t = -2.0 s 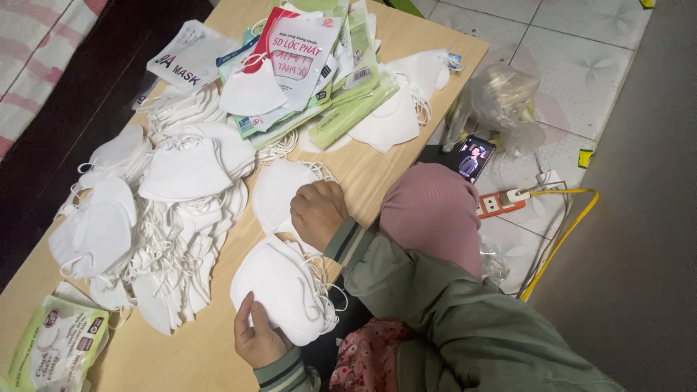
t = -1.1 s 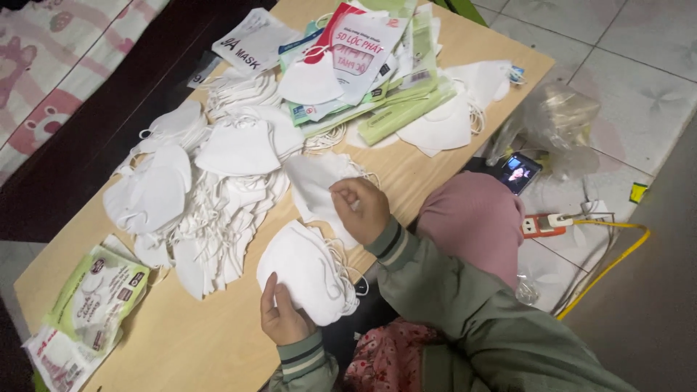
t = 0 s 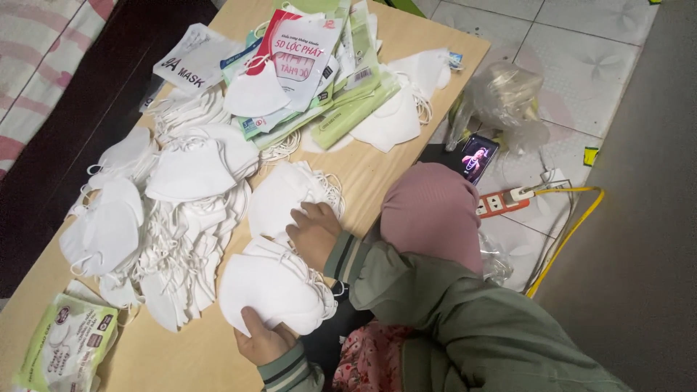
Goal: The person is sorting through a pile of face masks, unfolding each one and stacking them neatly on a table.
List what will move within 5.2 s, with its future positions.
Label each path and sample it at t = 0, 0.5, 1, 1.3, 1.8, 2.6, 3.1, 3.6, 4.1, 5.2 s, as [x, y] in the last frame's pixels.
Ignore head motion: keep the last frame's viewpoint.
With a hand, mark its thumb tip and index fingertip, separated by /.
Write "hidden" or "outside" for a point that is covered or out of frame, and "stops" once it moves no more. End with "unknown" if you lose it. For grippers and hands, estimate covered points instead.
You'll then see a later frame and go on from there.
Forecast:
white face mask: [285, 201] [259, 287] [264, 290] [264, 290] hidden hidden hidden hidden hidden hidden
white face mask: hidden [292, 203] [292, 203] [290, 204] [251, 249] [272, 288] [272, 288] hidden hidden hidden
white face mask: hidden hidden hidden hidden [294, 202] [294, 202] [291, 202] [266, 290] [271, 293] hidden
white face mask: hidden hidden hidden hidden hidden hidden hidden [297, 208] [293, 203] [271, 291]
left hand: [245, 313]/[241, 297] [229, 333]/[241, 302] [254, 310]/[248, 298] [255, 309]/[250, 301] [261, 313]/[216, 319] [251, 309]/[257, 309] [258, 311]/[233, 301] [242, 322]/[266, 335] [253, 311]/[248, 299] [258, 310]/[238, 301]
right hand: [293, 242]/[295, 232] [277, 285]/[267, 283] [302, 254]/[285, 224] [299, 241]/[295, 232] [283, 265]/[271, 260] [306, 245]/[290, 222] [297, 228]/[293, 220] [280, 333]/[277, 316] [306, 246]/[297, 222] [300, 222]/[290, 211]

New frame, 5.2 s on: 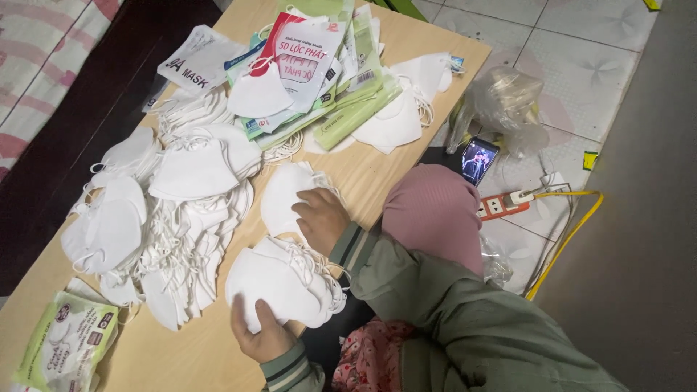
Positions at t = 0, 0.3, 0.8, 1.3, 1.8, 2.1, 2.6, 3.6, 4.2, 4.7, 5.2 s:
white face mask: [293, 199] [287, 205] [279, 213] [270, 268] [277, 288] [277, 288] hidden hidden hidden hidden hidden
white face mask: hidden hidden hidden [294, 209] [294, 209] [286, 207] [271, 278] [279, 285] hidden hidden hidden
white face mask: hidden hidden hidden hidden hidden hidden [299, 200] [290, 209] [277, 256] [279, 285] hidden
white face mask: hidden hidden hidden hidden hidden hidden hidden hidden [305, 193] [301, 209] [278, 285]
left hand: [260, 306]/[241, 297] [261, 304]/[256, 295] [264, 303]/[260, 294] [269, 308]/[257, 300] [262, 309]/[261, 297] [263, 307]/[232, 301] [247, 315]/[262, 311] [262, 305]/[262, 302] [241, 321]/[257, 302] [251, 311]/[253, 293] [228, 343]/[248, 299]
right hand: [304, 220]/[294, 209] [301, 224]/[285, 198] [294, 241]/[292, 221] [291, 273]/[284, 264] [313, 227]/[312, 193] [300, 218]/[292, 208] [283, 268]/[279, 262] [309, 208]/[310, 196] [306, 233]/[300, 223] [317, 209]/[315, 186] [286, 271]/[280, 256]

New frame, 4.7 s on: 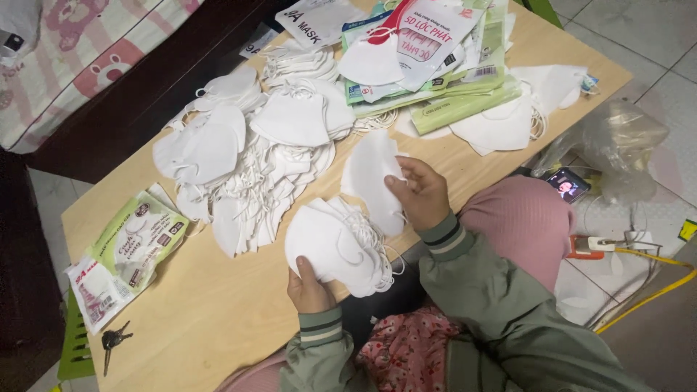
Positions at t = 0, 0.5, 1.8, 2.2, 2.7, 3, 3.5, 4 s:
white face mask: [374, 180] [329, 245] [333, 249] hidden hidden hidden hidden hidden
white face mask: hidden [380, 173] [343, 182] [330, 240] [330, 238] [328, 240] [328, 224] [323, 247]
left hand: [299, 261]/[304, 246] [272, 283]/[295, 249] [308, 260]/[314, 249] [303, 261]/[312, 254] [301, 260]/[312, 258] [296, 262]/[313, 259] [308, 259]/[313, 252] [317, 258]/[300, 246]
right hand: [390, 184]/[394, 162] [341, 234]/[338, 219] [371, 193]/[373, 179] [349, 233]/[345, 210] [350, 230]/[345, 201] [349, 230]/[350, 228] [358, 210]/[357, 203] [343, 221]/[340, 221]

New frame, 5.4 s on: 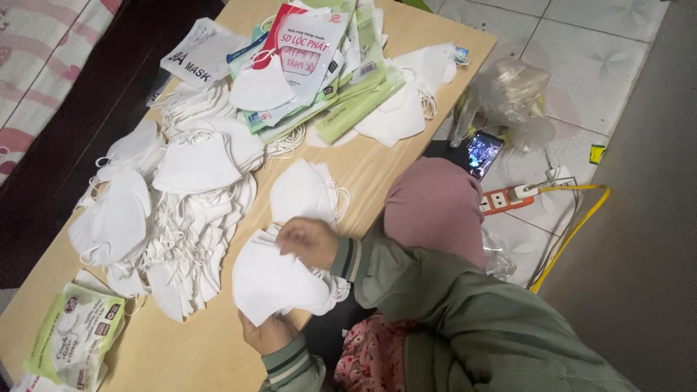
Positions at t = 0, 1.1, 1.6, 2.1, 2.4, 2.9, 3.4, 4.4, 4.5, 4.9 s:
white face mask: [277, 282] [255, 320] [250, 326] [239, 300] [244, 303] [281, 289] stops
white face mask: [302, 195] [302, 195] [302, 195] [302, 195] [302, 195] [302, 195] [302, 195] [293, 203] stops
right hand: [285, 249]/[280, 240] [278, 308]/[273, 285] [283, 295]/[265, 271] [284, 276]/[277, 268] [276, 287]/[271, 280] [311, 221]/[308, 195] [317, 211]/[307, 201] [299, 220]/[300, 179] [295, 220]/[299, 187] [307, 214]/[300, 200]

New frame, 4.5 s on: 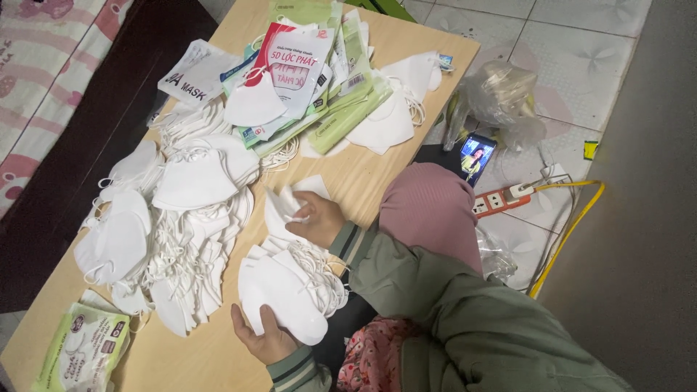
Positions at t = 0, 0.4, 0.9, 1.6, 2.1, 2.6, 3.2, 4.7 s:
white face mask: [289, 215] [290, 212] [249, 242] [261, 247] [271, 292] [276, 292] [276, 292] hidden
white face mask: hidden hidden [303, 204] [303, 204] [303, 204] [299, 210] [271, 229] [281, 295]
white face mask: hidden hidden hidden hidden hidden hidden [308, 208] [263, 245]
left hand: [265, 312]/[237, 308] [268, 312]/[232, 312] [246, 320]/[264, 302] [251, 316]/[258, 301] [257, 314]/[255, 302] [263, 314]/[235, 310] [246, 322]/[257, 299] [262, 314]/[232, 312]
right hand: [292, 228]/[295, 196] [304, 223]/[296, 209] [286, 242]/[281, 234] [283, 255]/[278, 251] [288, 247]/[292, 236] [317, 220]/[313, 218] [295, 226]/[285, 218] [282, 247]/[276, 238]

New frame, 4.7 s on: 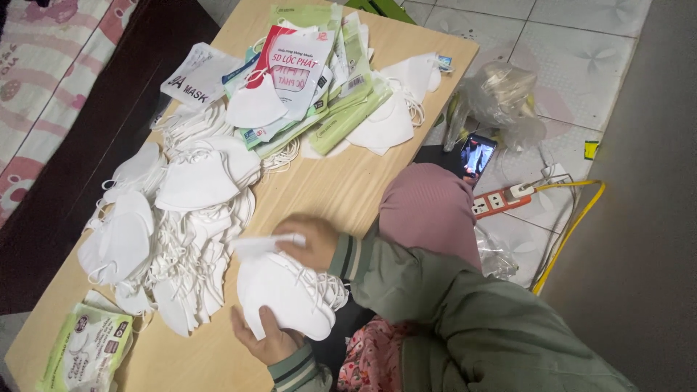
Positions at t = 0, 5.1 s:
stack of white masks: [290, 290] [289, 219]
right hand: [284, 246]/[277, 237] [305, 252]/[281, 239]

